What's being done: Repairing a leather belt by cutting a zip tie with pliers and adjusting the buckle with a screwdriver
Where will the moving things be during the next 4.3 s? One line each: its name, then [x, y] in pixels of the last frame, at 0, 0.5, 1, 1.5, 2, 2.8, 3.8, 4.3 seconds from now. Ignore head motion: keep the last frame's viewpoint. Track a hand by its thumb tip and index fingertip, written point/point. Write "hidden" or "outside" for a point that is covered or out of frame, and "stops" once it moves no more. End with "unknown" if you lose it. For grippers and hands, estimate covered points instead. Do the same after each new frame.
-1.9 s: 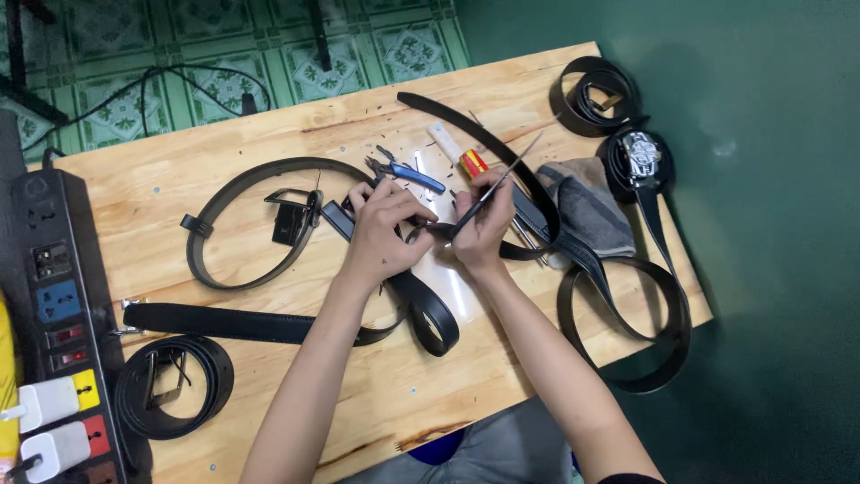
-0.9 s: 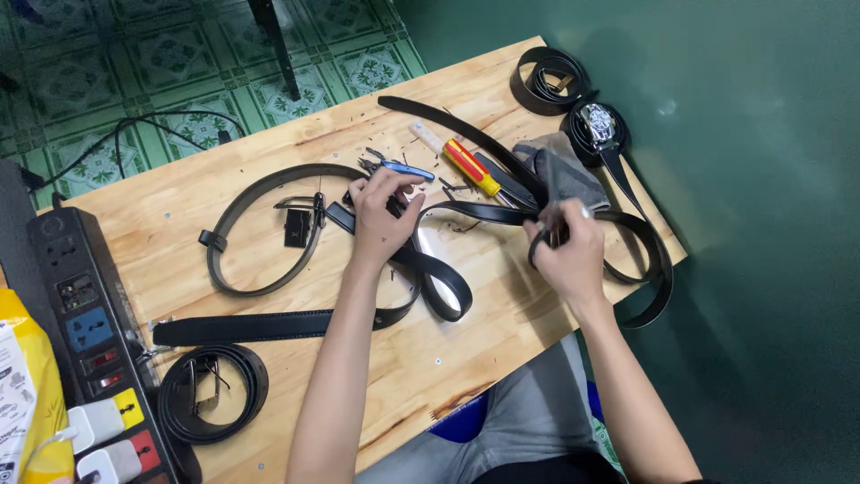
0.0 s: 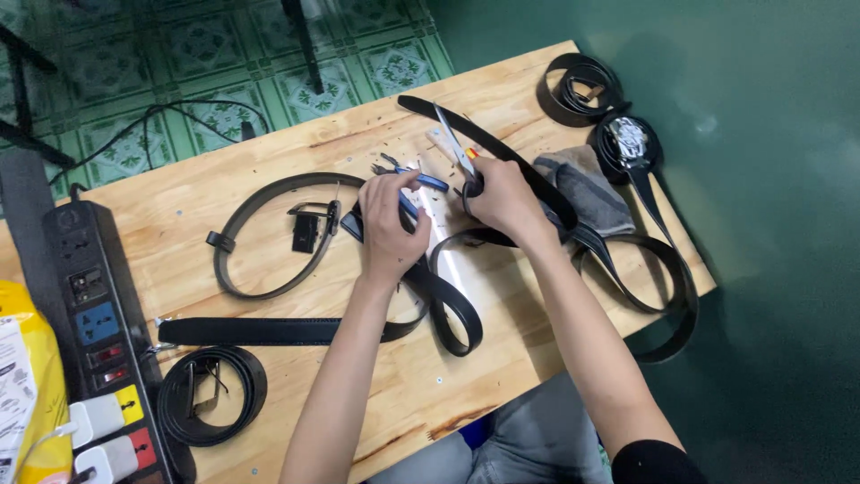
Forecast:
black-handled metal scissors: [466, 164] [448, 163] [460, 145] [454, 146] [457, 147] [453, 142] [468, 140] [467, 139]
left hand: [419, 210]/[416, 173] [396, 190]/[395, 175] [405, 175]/[408, 169] [399, 171]/[396, 163] [408, 173]/[402, 161] stops
right hand: [472, 200]/[470, 187] [441, 196]/[456, 191] [409, 190]/[444, 179] [408, 190]/[443, 182] [410, 187]/[445, 178] [413, 180]/[444, 179] [423, 165]/[454, 170] [425, 164]/[454, 169]

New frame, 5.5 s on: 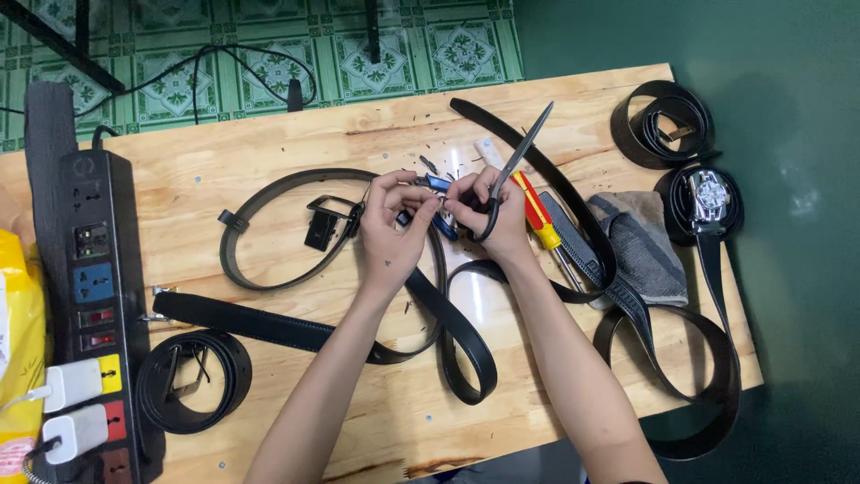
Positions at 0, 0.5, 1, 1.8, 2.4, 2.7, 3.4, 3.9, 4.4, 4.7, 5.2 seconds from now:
black-handled metal scissors: [505, 175] [497, 174] [493, 175] [509, 171] [504, 176] [476, 195] [441, 207] [440, 207] [439, 206] [444, 205] [450, 206]
tiny dark leather piece: [442, 196] [438, 198] [429, 193] [436, 192] [438, 195] [420, 191] [411, 193] [418, 199] stops
left hand: [435, 198]/[415, 175] [433, 197]/[409, 175] [424, 194]/[400, 173] [423, 194]/[419, 182] [436, 198]/[436, 196] [418, 192]/[420, 192] [406, 194]/[412, 194] [419, 198]/[421, 202] [411, 196]/[413, 197] stops
right hand: [444, 204]/[484, 203] [441, 212]/[478, 204] [440, 215]/[475, 208] [442, 198]/[481, 200] [436, 206]/[474, 210] [432, 207]/[456, 183] [421, 231]/[445, 203] [423, 225]/[446, 218] [427, 221]/[450, 226] [417, 227]/[447, 221] [414, 237]/[443, 213]

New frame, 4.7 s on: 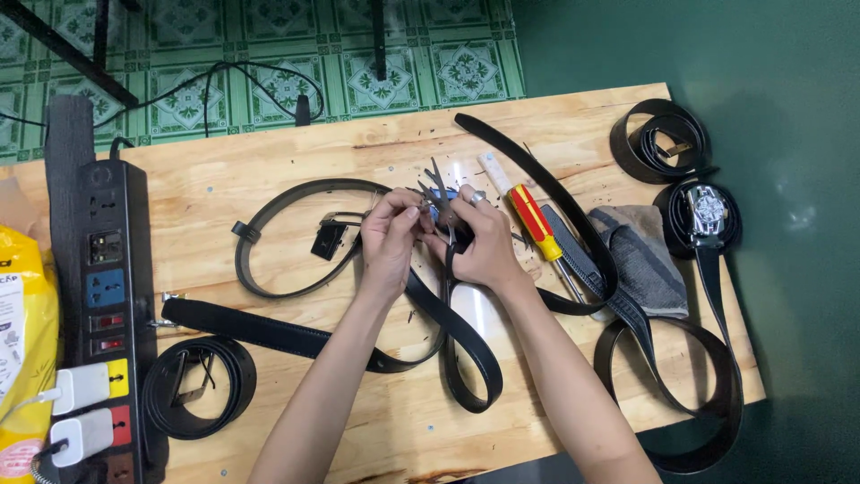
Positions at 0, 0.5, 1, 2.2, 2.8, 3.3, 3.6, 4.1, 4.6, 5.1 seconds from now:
right hand: [421, 235]/[450, 229] [419, 245]/[446, 222] [417, 257]/[442, 232] [415, 253]/[447, 232] [418, 240]/[445, 239] [417, 250]/[447, 234] [414, 253]/[446, 234] [416, 251]/[446, 236] [426, 247]/[445, 241] [426, 248]/[450, 246]

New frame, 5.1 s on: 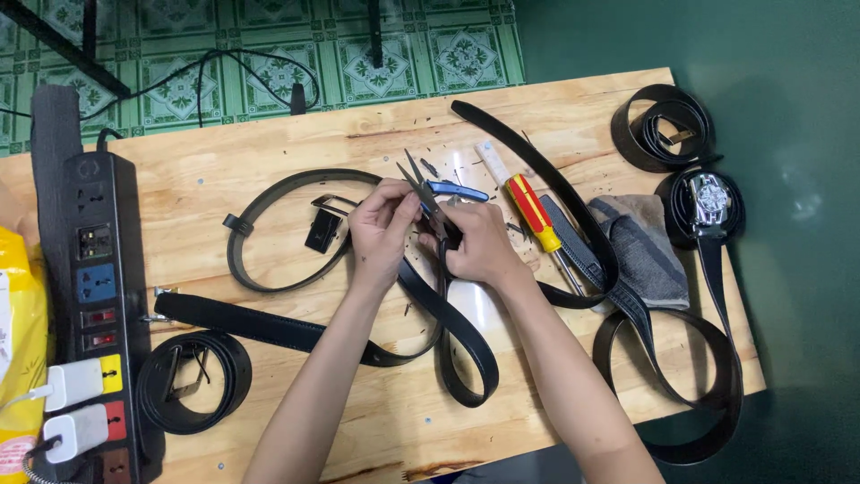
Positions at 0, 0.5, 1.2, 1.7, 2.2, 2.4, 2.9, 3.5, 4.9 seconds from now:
black-handled metal scissors: [431, 206] [431, 206] [436, 212] [491, 200] [468, 200] [466, 196] [481, 197] [485, 191] [488, 185]
tiny dark leather piece: [419, 195] [419, 194] [420, 194] [431, 193] [427, 199] [433, 202] [438, 202] [440, 199] [429, 195]
left hand: [416, 193]/[418, 190] [415, 194]/[417, 194] [413, 193]/[416, 195] [430, 197]/[430, 182] [426, 201]/[413, 176] [431, 202]/[430, 193] [432, 199]/[429, 191] [434, 201]/[424, 191] [425, 196]/[409, 187]
right hand: [422, 240]/[446, 237] [446, 250]/[449, 241] [410, 248]/[441, 230] [444, 207]/[467, 206] [438, 216]/[456, 209] [436, 213]/[456, 211] [439, 209]/[447, 204] [442, 203]/[447, 194] [453, 193]/[454, 194]

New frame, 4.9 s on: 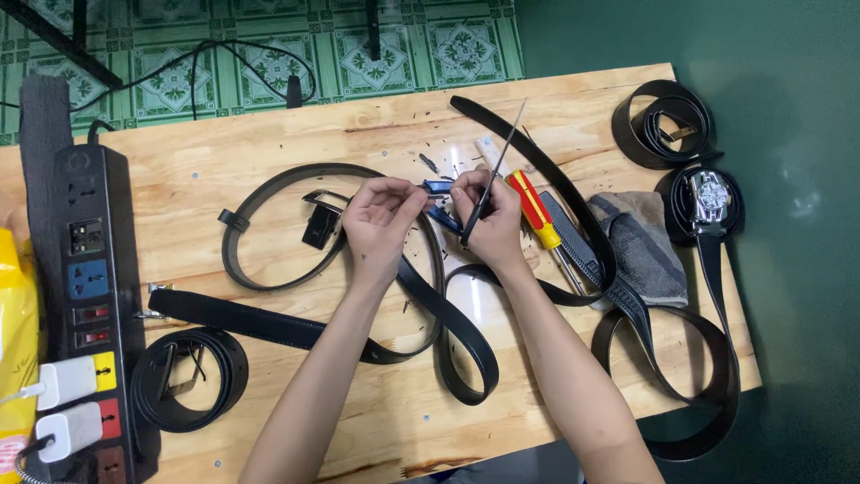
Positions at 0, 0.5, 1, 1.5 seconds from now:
right hand: [453, 190]/[454, 191] [442, 200]/[454, 194] [445, 191]/[452, 184] [437, 203]/[441, 188]

